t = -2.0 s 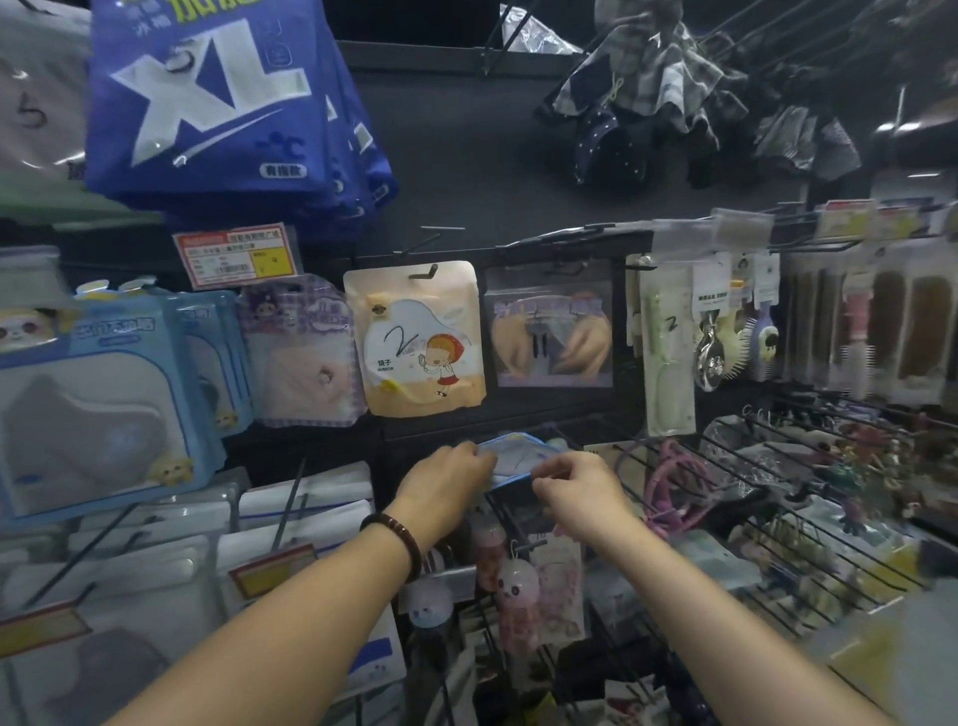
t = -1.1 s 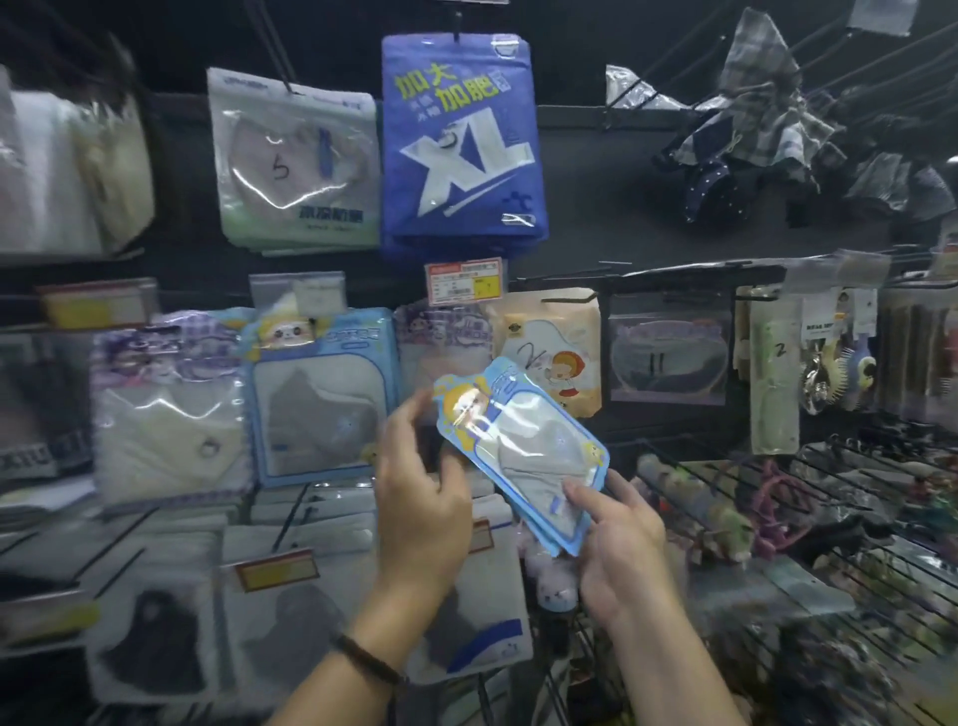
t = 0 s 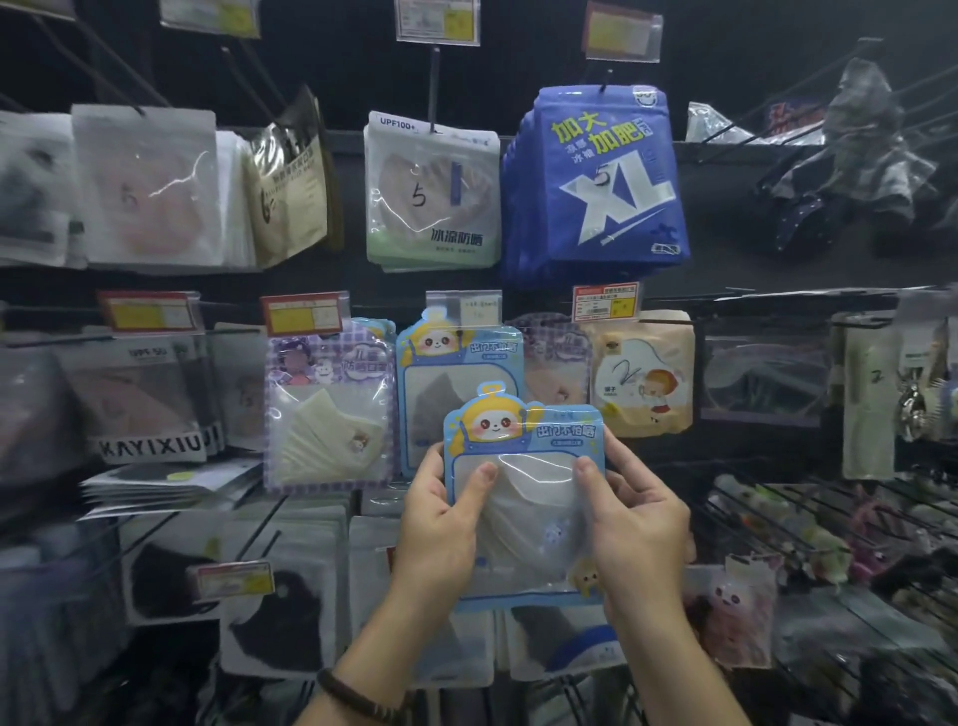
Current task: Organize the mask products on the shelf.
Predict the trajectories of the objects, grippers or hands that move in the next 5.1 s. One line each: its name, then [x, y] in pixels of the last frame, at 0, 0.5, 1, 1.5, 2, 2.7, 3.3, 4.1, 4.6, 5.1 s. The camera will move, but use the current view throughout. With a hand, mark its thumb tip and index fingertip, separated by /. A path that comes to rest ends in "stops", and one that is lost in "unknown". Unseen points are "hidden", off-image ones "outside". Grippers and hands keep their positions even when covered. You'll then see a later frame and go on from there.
blue cartoon mask packs: [527, 501] [491, 483] [459, 395] [463, 390] [468, 393] [470, 391] [460, 396] [447, 395] [456, 387] [456, 387]
left hand: [486, 464]/[484, 447] [434, 434]/[455, 441] [405, 350]/[414, 351] [409, 337]/[407, 337] [415, 341]/[426, 326] [429, 341]/[425, 316] [433, 352]/[425, 321] [427, 398]/[413, 341] [294, 445]/[267, 409] [301, 443]/[262, 407]
right hand: [579, 462]/[591, 426] [546, 445]/[562, 410] [508, 357]/[521, 336] [509, 348]/[520, 324] [516, 348]/[523, 329] [516, 341]/[516, 324] [496, 356]/[511, 336] [458, 399]/[486, 360] [344, 467]/[383, 424] [330, 450]/[388, 421]

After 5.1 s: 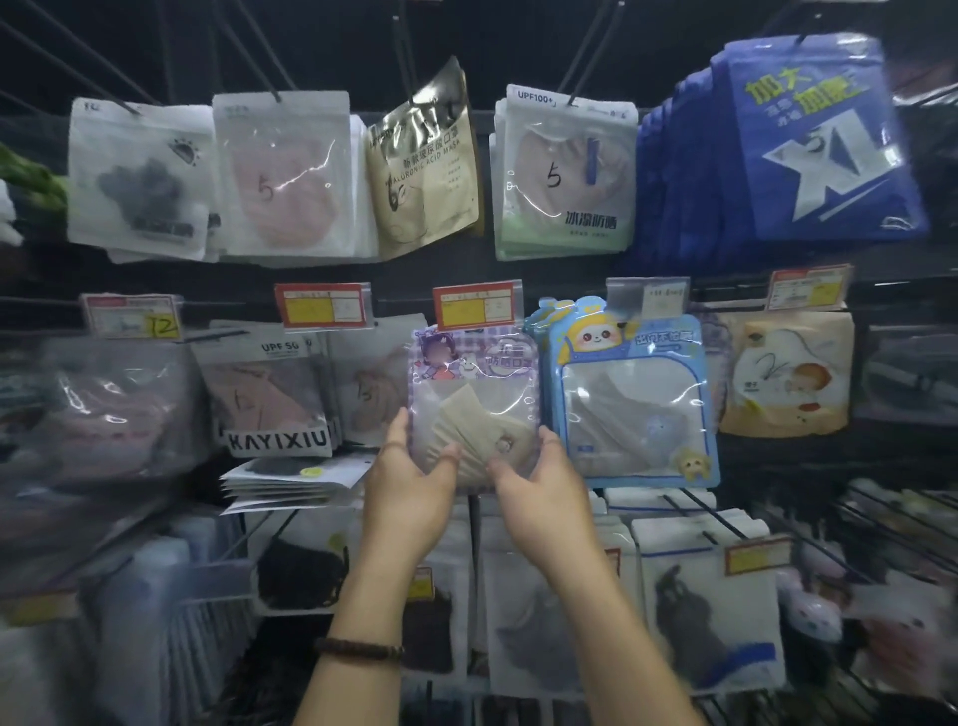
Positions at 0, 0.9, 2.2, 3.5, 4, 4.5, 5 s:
purple pack with cream mask: [473, 407] [480, 429] [675, 490] [762, 392] [759, 402] [734, 392] [731, 389]
left hand: [452, 442]/[404, 403] [408, 457]/[399, 427] [602, 454]/[588, 430] [725, 358]/[705, 332] [715, 363]/[719, 338] [737, 364]/[703, 336] [587, 412]/[595, 412]
right hand: [492, 451]/[538, 420] [559, 439]/[568, 413] [766, 453]/[772, 438] [851, 343]/[852, 330] [835, 346]/[838, 343] [785, 362]/[796, 334] [641, 415]/[644, 411]

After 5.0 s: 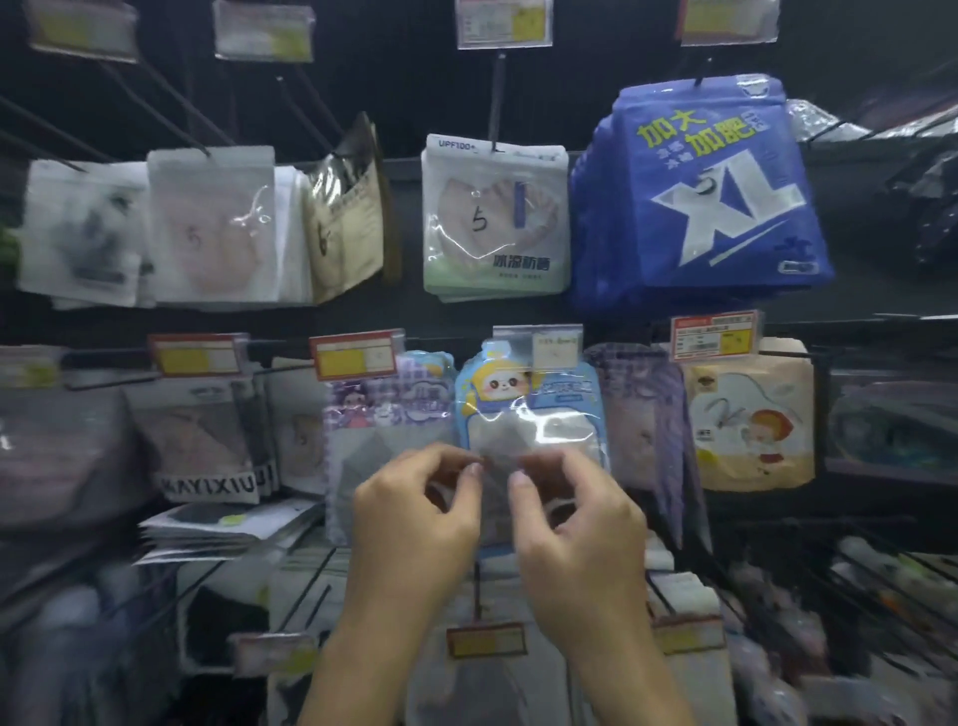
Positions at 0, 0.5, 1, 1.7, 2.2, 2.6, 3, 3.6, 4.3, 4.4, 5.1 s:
purple pack with gray mask: [386, 434] [386, 452] [392, 450] [371, 465] [357, 487] [377, 527] [430, 560] [499, 577] [653, 529] [672, 522] [704, 451]
left hand: [473, 469]/[477, 470] [349, 499]/[311, 456] [360, 493]/[331, 457] [291, 482]/[291, 453] [268, 505]/[264, 483] [293, 540]/[288, 512] [341, 572]/[339, 538] [408, 496]/[417, 477] [571, 448]/[558, 431] [589, 442]/[574, 426] [637, 380]/[630, 364]
right hand: [518, 476]/[520, 472] [375, 506]/[420, 466] [382, 490]/[455, 464] [421, 465]/[405, 469] [421, 490]/[436, 461] [445, 530]/[454, 499] [494, 504]/[499, 492] [582, 527]/[582, 523] [729, 468]/[736, 462] [740, 454]/[748, 448] [760, 383]/[768, 385]

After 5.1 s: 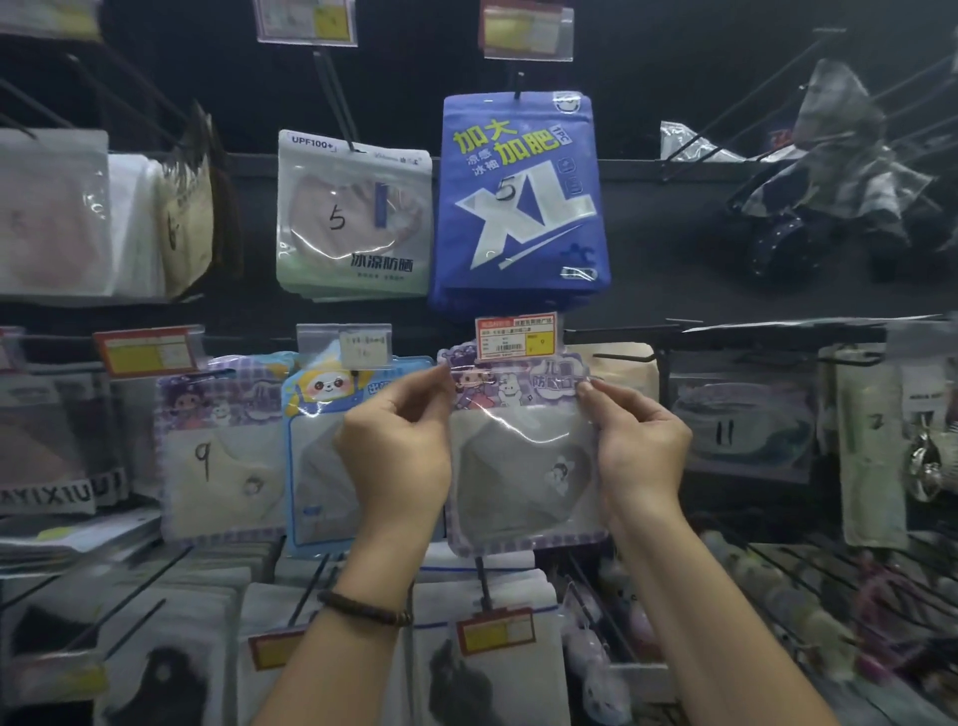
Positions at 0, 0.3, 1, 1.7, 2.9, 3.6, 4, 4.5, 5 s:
purple pack with gray mask: [522, 449] [522, 452] [486, 440] [486, 440] [486, 440] [486, 440] [486, 440] [486, 440] hidden
purple pack with cream mask marked 9: [222, 455] [222, 455] [222, 455] [241, 441] [190, 471] [192, 517] [317, 533] [476, 504] [507, 447]
left hand: [448, 379]/[443, 364] [470, 403]/[450, 367] [402, 468]/[405, 449] [206, 487]/[164, 444] [121, 469]/[116, 449] [79, 538]/[87, 506] [228, 547]/[224, 524] [401, 506]/[390, 484] [442, 455]/[426, 433]
right hand: [576, 384]/[582, 385] [577, 389]/[582, 394] [472, 426]/[466, 428] [158, 490]/[255, 447] [205, 475]/[223, 472] [232, 526]/[250, 491] [369, 549]/[376, 518] [541, 510]/[554, 486] [575, 450]/[584, 426]

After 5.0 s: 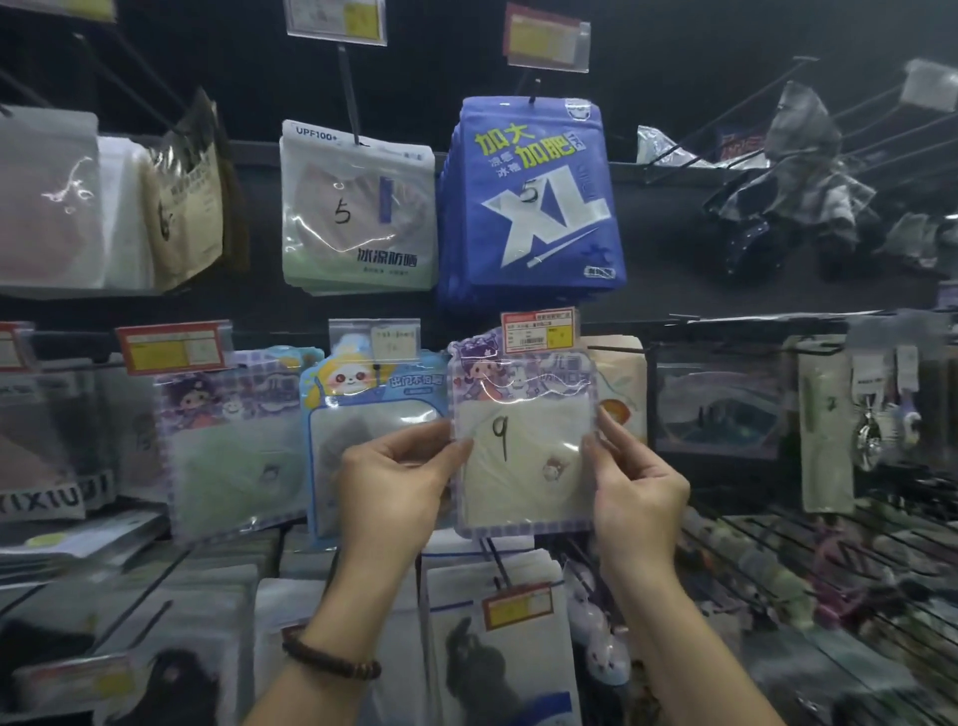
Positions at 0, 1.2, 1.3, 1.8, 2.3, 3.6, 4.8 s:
purple pack with green mask: [235, 451] [235, 451] [235, 451] [237, 444] [251, 442] [183, 478] [511, 475]
left hand: [470, 443]/[451, 423] [360, 444]/[364, 450] [294, 448]/[297, 458] [196, 471]/[155, 447] [193, 460]/[186, 456] [91, 455]/[102, 447] [442, 503]/[429, 468]
right hand: [590, 435]/[596, 413] [414, 447]/[410, 440] [336, 465]/[330, 466] [183, 481]/[264, 446] [198, 475]/[282, 451] [197, 484]/[205, 466] [559, 498]/[581, 449]

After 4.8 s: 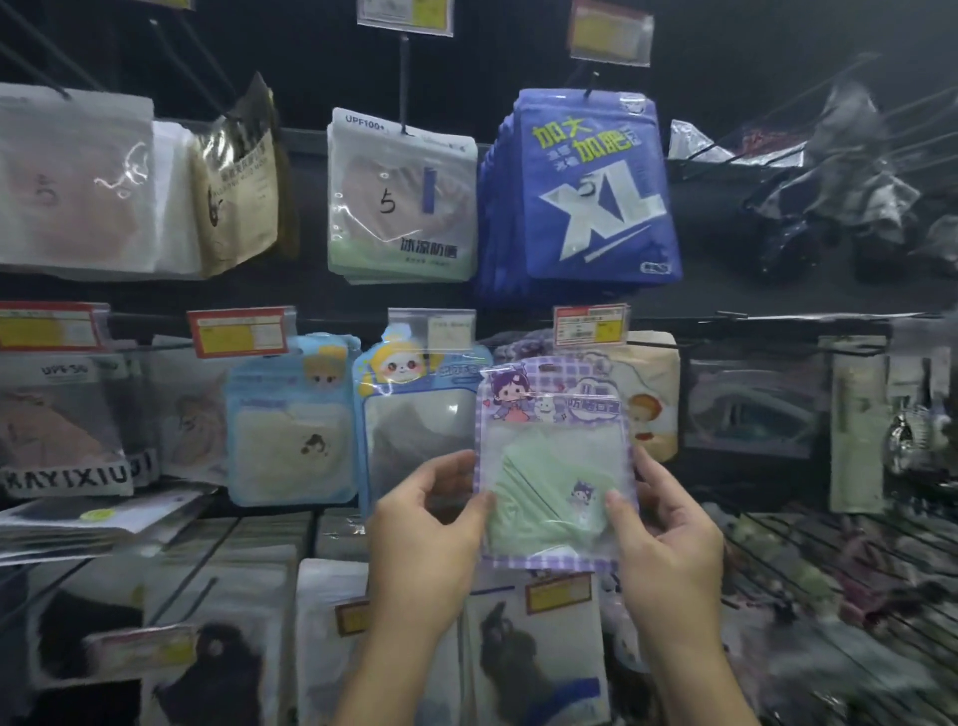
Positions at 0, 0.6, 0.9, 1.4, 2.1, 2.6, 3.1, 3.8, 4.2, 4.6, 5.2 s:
purple pack with green mask: [552, 466] [585, 425] [572, 421] [562, 428] [566, 419] [566, 419] hidden hidden hidden hidden hidden
stack of white mask packs: [97, 527] [97, 527] [97, 527] [97, 527] [97, 527] [97, 527] [136, 518] [131, 527] [146, 523] [156, 523] [149, 517]
left hand: [493, 490]/[481, 456] [544, 463]/[527, 426] [542, 452]/[525, 415] [536, 458]/[525, 428] [472, 486]/[475, 482] [49, 558]/[50, 558] [12, 539]/[47, 498] outside/[36, 496] outside/[29, 497] [5, 510]/[29, 501] outside/[17, 507]
right hand: [607, 489]/[628, 441] [648, 455]/[675, 407] [634, 437]/[655, 400] [635, 440]/[641, 412] [539, 462]/[535, 457] [131, 576]/[108, 560] [141, 536]/[132, 519] [127, 507]/[145, 505] [111, 500]/[144, 499] [120, 510]/[158, 508] [127, 500]/[142, 501]

